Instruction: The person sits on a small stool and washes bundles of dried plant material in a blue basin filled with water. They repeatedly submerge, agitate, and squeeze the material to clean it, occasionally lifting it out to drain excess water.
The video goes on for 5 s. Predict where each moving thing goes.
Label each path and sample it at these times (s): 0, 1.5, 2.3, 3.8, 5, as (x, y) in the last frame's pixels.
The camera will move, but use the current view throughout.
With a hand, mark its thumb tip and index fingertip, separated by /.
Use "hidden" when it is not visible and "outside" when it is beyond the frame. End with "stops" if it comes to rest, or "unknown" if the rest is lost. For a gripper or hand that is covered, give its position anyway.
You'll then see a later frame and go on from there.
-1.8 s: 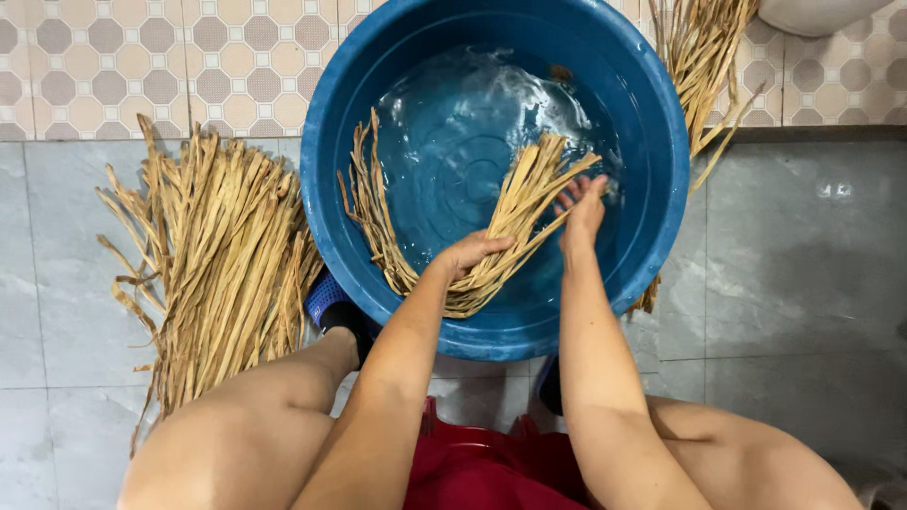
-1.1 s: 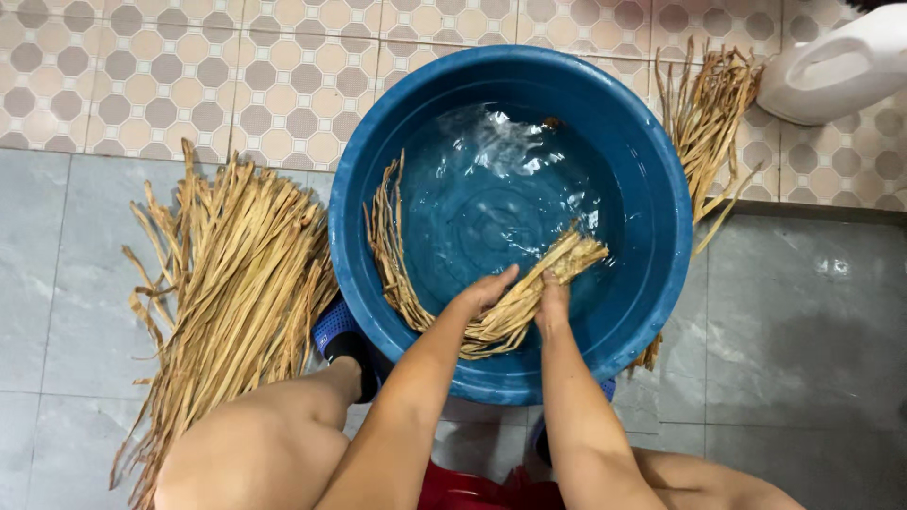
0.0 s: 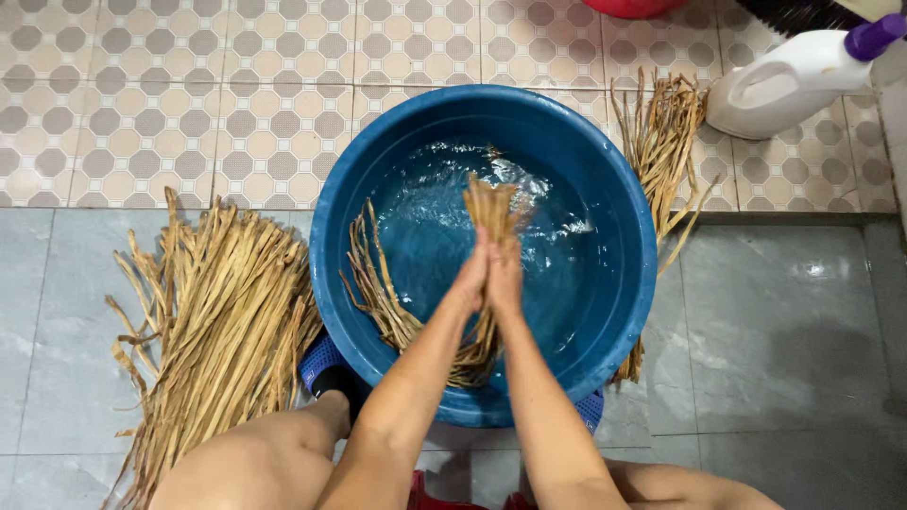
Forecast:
bundle of dried plant strips: (475, 351) (475, 355) (483, 356) (508, 322) (527, 358)
left hand: (478, 229)/(508, 237) (485, 275)/(504, 288) (494, 291)/(498, 289) (511, 329)/(484, 354) (463, 254)/(480, 261)
right hand: (492, 246)/(504, 231) (503, 273)/(504, 273) (530, 278)/(523, 283) (550, 270)/(592, 261) (478, 265)/(486, 257)

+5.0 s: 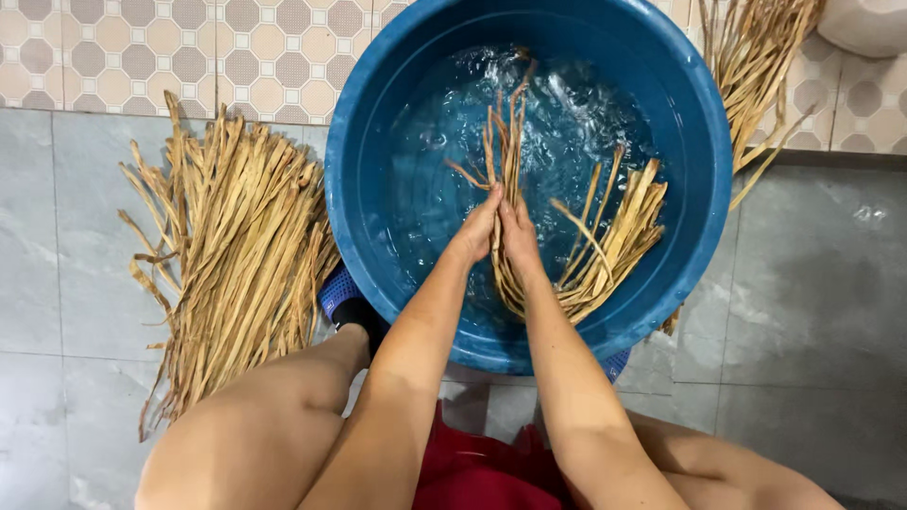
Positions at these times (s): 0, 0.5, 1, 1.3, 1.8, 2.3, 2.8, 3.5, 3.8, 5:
bundle of dried plant strips: (556, 305) (542, 302) (547, 305) (509, 301) (532, 303) (538, 303) (517, 278) (507, 283) (512, 282) (518, 285)
left hand: (495, 188)/(513, 196) (481, 178)/(505, 183) (479, 184)/(501, 190) (500, 209)/(511, 220) (480, 190)/(500, 205) (464, 184)/(486, 183) (476, 137)/(485, 150) (488, 209)/(500, 224) (470, 192)/(490, 194) (469, 191)/(490, 202)
right hand: (511, 202)/(521, 192) (492, 197)/(509, 179) (491, 200)/(497, 180) (508, 208)/(500, 210) (472, 204)/(480, 184) (474, 208)/(483, 185) (521, 204)/(512, 193) (504, 210)/(499, 211) (471, 209)/(474, 194) (487, 213)/(491, 203)

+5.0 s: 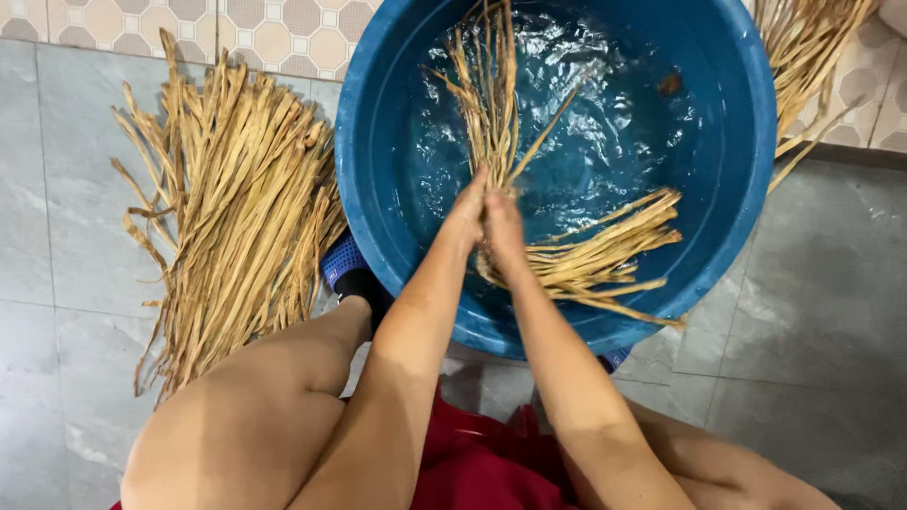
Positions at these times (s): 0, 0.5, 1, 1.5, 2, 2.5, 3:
bundle of dried plant strips: (527, 266) (514, 259) (504, 249) (502, 219) (527, 220) (528, 226) (503, 220)
left hand: (484, 165)/(505, 178) (486, 180)/(496, 179) (481, 162)/(502, 170) (497, 132)/(495, 125) (438, 130)/(432, 142) (457, 238)/(455, 236) (487, 183)/(505, 196)
right hand: (502, 189)/(506, 178) (528, 178)/(521, 186) (487, 179)/(501, 157) (518, 202)/(516, 168) (520, 181)/(523, 172) (534, 199)/(532, 197) (498, 192)/(507, 177)

